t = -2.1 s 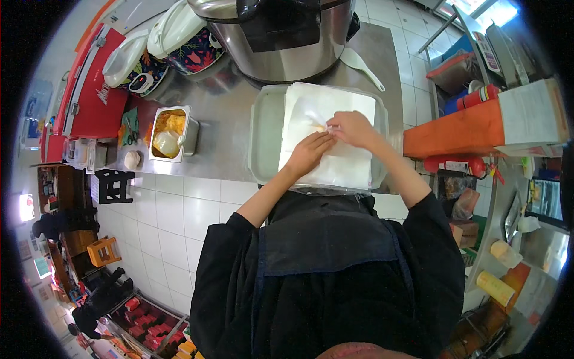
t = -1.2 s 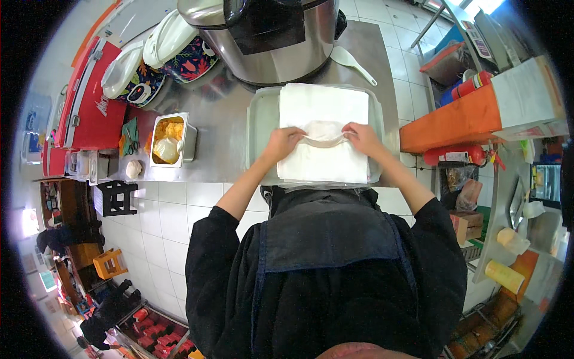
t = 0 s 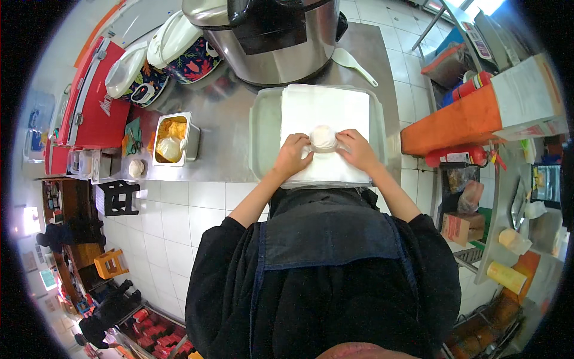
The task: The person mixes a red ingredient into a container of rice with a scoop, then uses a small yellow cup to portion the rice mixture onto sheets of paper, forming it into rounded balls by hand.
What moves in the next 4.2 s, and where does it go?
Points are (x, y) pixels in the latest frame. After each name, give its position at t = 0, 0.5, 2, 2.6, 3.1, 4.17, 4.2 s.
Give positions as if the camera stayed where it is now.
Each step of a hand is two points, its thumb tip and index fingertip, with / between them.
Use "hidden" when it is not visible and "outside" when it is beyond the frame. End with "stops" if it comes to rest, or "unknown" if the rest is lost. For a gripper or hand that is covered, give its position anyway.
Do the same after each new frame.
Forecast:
paper-wrapped rice ball: (323, 138) (320, 133) (297, 120) (150, 179) (144, 165) (139, 167) (139, 167)
small yellow plastic-lined cup: (169, 149) (169, 149) (169, 149) (169, 149) (173, 143) (149, 138) (150, 135)
white rice scoop: (183, 144) (183, 144) (183, 144) (183, 144) hidden (168, 151) (167, 151)
left hand: (312, 154)/(309, 144) (309, 133)/(304, 133) (305, 129)/(290, 112) (149, 180)/(152, 179) (145, 165)/(134, 172) (138, 147)/(149, 131) (139, 146)/(150, 131)
right hand: (339, 149)/(337, 134) (325, 137)/(333, 134) (331, 121)/(329, 113) (241, 106)/(243, 93) (179, 152)/(180, 134) (190, 151)/(197, 148) (188, 152)/(194, 150)

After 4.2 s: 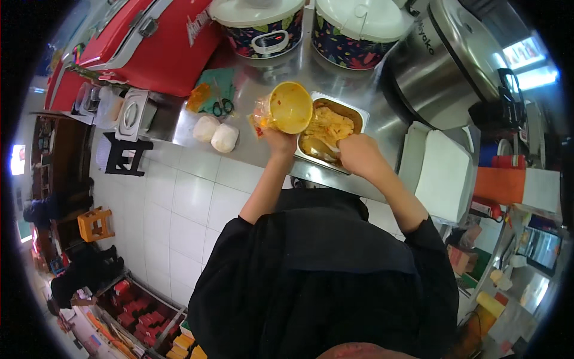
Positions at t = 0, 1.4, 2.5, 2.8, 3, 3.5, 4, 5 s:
small yellow plastic-lined cup: (288, 108) (299, 122) (291, 123) (267, 117) (269, 123) (321, 123) (309, 120) (324, 126)
white rice scoop: (323, 144) (340, 131) (330, 142) (336, 139) (339, 134) (346, 126) (340, 122) (353, 119)
left hand: (257, 114)/(275, 98) (284, 125)/(287, 111) (292, 129)/(273, 109) (242, 126)/(253, 108) (243, 122)/(261, 106) (312, 116)/(303, 107) (286, 117)/(308, 106) (303, 113)/(330, 109)
right hand: (345, 155)/(350, 154) (345, 130)/(353, 132) (347, 141)/(351, 149) (355, 139)/(353, 145) (363, 138)/(361, 144) (354, 147)/(357, 147) (361, 151)/(362, 138) (386, 135)/(381, 134)

